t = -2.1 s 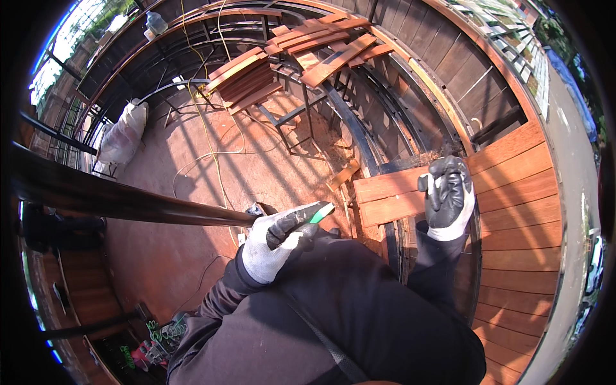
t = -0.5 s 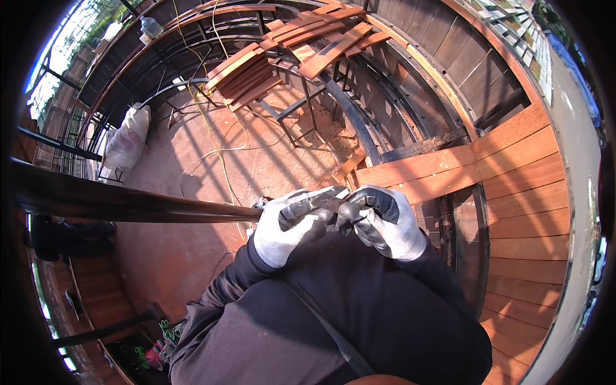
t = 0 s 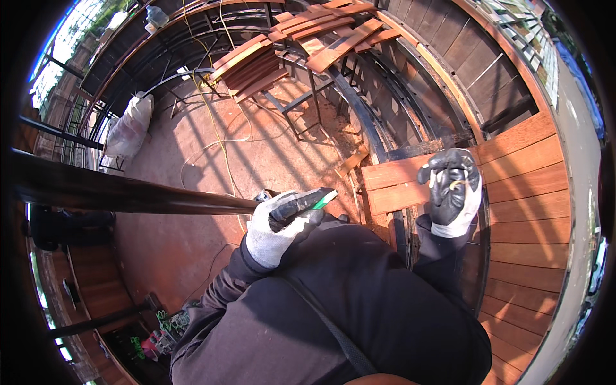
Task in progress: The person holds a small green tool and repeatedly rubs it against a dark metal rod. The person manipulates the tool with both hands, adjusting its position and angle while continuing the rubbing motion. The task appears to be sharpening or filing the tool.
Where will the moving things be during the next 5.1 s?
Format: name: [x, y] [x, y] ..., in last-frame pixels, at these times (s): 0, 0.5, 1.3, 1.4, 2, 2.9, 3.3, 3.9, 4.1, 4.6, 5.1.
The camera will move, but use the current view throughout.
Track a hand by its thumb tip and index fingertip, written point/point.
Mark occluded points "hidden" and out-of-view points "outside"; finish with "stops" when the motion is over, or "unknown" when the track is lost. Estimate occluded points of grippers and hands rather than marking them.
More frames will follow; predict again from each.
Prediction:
green carpenter's pencil: [322, 202] [338, 196] [341, 192] [342, 192] [317, 203] [335, 207] [319, 201] [340, 201] [323, 211] [340, 201] [320, 203]
flat dark metal blade: [449, 146] [328, 204] [331, 199] [328, 199] [508, 146] [347, 199] [489, 142] [332, 210] [438, 147] [329, 209] [460, 148]
left hand: [313, 216]/[320, 197] [326, 212]/[331, 196] [327, 212]/[335, 198] [325, 216]/[332, 204] [311, 215]/[323, 197] [332, 214]/[336, 210] [316, 211]/[327, 195] [325, 220]/[338, 201] [317, 218]/[326, 202] [327, 220]/[336, 198] [316, 212]/[324, 197]
right hand: [462, 166]/[446, 154] [350, 210]/[340, 207] [359, 211]/[349, 203] [351, 214]/[341, 204] [508, 169]/[495, 163] [372, 207]/[362, 206] [480, 166]/[464, 162] [358, 216]/[350, 207] [451, 168]/[435, 161] [353, 218]/[346, 207] [469, 179]/[455, 167]

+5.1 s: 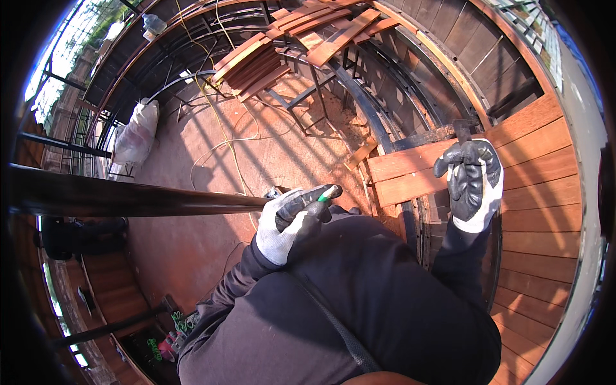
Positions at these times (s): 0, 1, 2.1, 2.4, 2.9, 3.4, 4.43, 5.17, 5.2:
green carpenter's pencil: [323, 197] [342, 191] [337, 197] [322, 208] [334, 206] [324, 209] [332, 202] [327, 200] [317, 200]
flat dark metal blade: [463, 133] [343, 198] [327, 207] [466, 128] [327, 215] [472, 135] [339, 205] [392, 156] [422, 144]
left hand: [319, 206]/[328, 191] [330, 207]/[338, 195] [321, 216]/[334, 195] [312, 215]/[325, 199] [322, 220]/[334, 196] [315, 213]/[329, 201] [329, 213]/[333, 192] [321, 217]/[327, 193] [318, 214]/[324, 190]
right hand: [475, 165]/[460, 153] [366, 209]/[357, 195] [355, 214]/[342, 207] [479, 147]/[459, 143] [352, 222]/[345, 216] [488, 160]/[464, 154] [364, 218]/[354, 208] [415, 159]/[408, 151] [437, 139]/[429, 130]

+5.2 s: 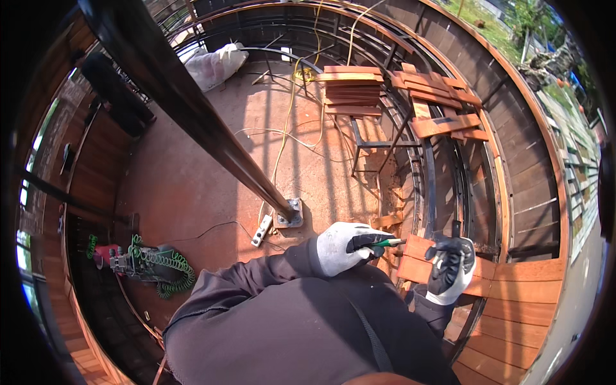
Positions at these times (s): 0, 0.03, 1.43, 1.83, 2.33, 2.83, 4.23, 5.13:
green carpenter's pencil: [383, 244] [377, 239] [196, 226] [196, 241] [200, 256] [217, 256] [188, 250] [175, 237]
flat dark metal blade: [440, 240] [463, 244] [194, 233] [196, 242] [203, 251] [209, 257] [199, 244] [199, 252]
left hand: [370, 253]/[386, 238] [370, 250]/[386, 235] [191, 245]/[204, 225] [188, 253]/[200, 243] [196, 263]/[204, 251] [204, 268]/[214, 254] [185, 256]/[192, 244] [150, 224]/[164, 220]
right hand: [454, 251]/[453, 243] [475, 246]/[474, 237] [204, 235]/[206, 243] [203, 248]/[205, 251] [217, 256]/[215, 250] [219, 267]/[218, 264] [202, 251]/[210, 249] [203, 257]/[204, 259]

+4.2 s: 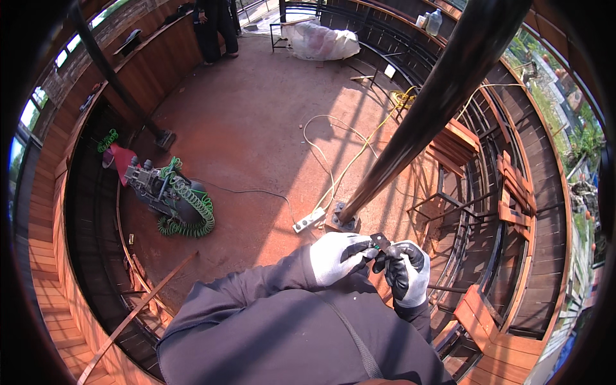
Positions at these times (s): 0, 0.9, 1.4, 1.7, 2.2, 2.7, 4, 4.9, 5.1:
green carpenter's pencil: [372, 245] [337, 217] [347, 210] [347, 220] [352, 198] [376, 231] [349, 232] [361, 231] [373, 234]
flat dark metal blade: [382, 243] [352, 245] [352, 242] [345, 250] [382, 219] [366, 234] [466, 211] [431, 222] [363, 235]
left hand: [369, 252]/[379, 242] [315, 187]/[332, 191] [321, 196]/[339, 191] [339, 207]/[359, 205] [347, 204]/[363, 196] [361, 250]/[370, 237] [344, 238]/[353, 226] [351, 241]/[360, 230] [357, 247]/[368, 240]
right hand: [396, 254]/[389, 252] [359, 253]/[355, 254] [362, 244]/[359, 256] [354, 256]/[349, 258] [394, 231]/[387, 232] [382, 243]/[373, 243] [471, 230]/[458, 226] [442, 236]/[431, 238] [378, 244]/[371, 246]

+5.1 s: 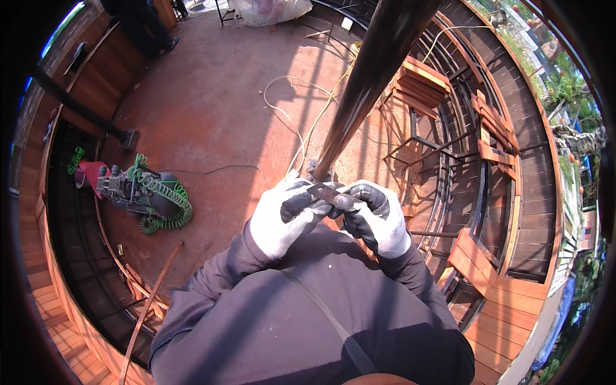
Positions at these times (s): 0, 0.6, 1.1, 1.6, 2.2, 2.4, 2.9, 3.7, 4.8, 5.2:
green carpenter's pencil: [337, 190] [325, 200] [324, 205] [332, 215] [351, 210] [352, 209] [316, 202] [332, 207] [333, 196] [317, 201]
flat dark metal blade: [324, 193] [348, 193] [415, 168] [338, 209] [334, 212] [337, 212] [504, 190] [370, 179] [321, 203] [449, 159]
left hand: [321, 207]/[332, 197] [319, 216]/[330, 194] [323, 219]/[329, 196] [324, 223]/[337, 209] [331, 230]/[350, 216] [334, 228]/[352, 213] [312, 209]/[320, 201] [323, 213]/[337, 205] [322, 216]/[333, 196] [319, 212]/[327, 197]
right hand: [343, 200]/[337, 203] [367, 200]/[359, 204] [429, 183]/[415, 192] [364, 216]/[355, 207] [355, 224]/[344, 218] [354, 221]/[348, 219] [506, 194]/[497, 189] [390, 189]/[378, 190] [338, 206]/[332, 213] [455, 177]/[444, 175]

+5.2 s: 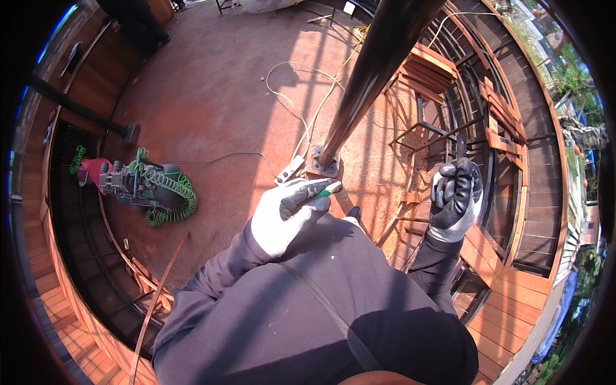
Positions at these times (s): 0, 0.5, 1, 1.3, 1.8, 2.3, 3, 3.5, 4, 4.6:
green carpenter's pencil: [324, 193] [336, 195] [343, 190] [334, 196] [329, 190] [338, 195] [334, 195] [342, 184] [334, 191] [324, 189]
flat dark metal blade: [460, 149] [350, 180] [335, 192] [367, 179] [419, 154] [345, 189] [337, 185] [330, 187] [342, 182] [445, 139]
left hand: [327, 206]/[335, 189] [325, 207]/[338, 190] [331, 213]/[339, 190] [338, 211]/[339, 188] [331, 204]/[335, 188] [332, 207]/[344, 192] [325, 207]/[335, 193] [322, 202]/[333, 201] [320, 203]/[336, 197] [320, 200]/[329, 189]
right hand: [467, 169]/[455, 166] [389, 181]/[378, 186] [358, 201]/[350, 202] [388, 185]/[383, 195] [434, 173]/[418, 173] [383, 188]/[371, 193] [363, 191]/[356, 192] [346, 192]/[342, 198] [361, 189]/[358, 193] [455, 161]/[444, 156]

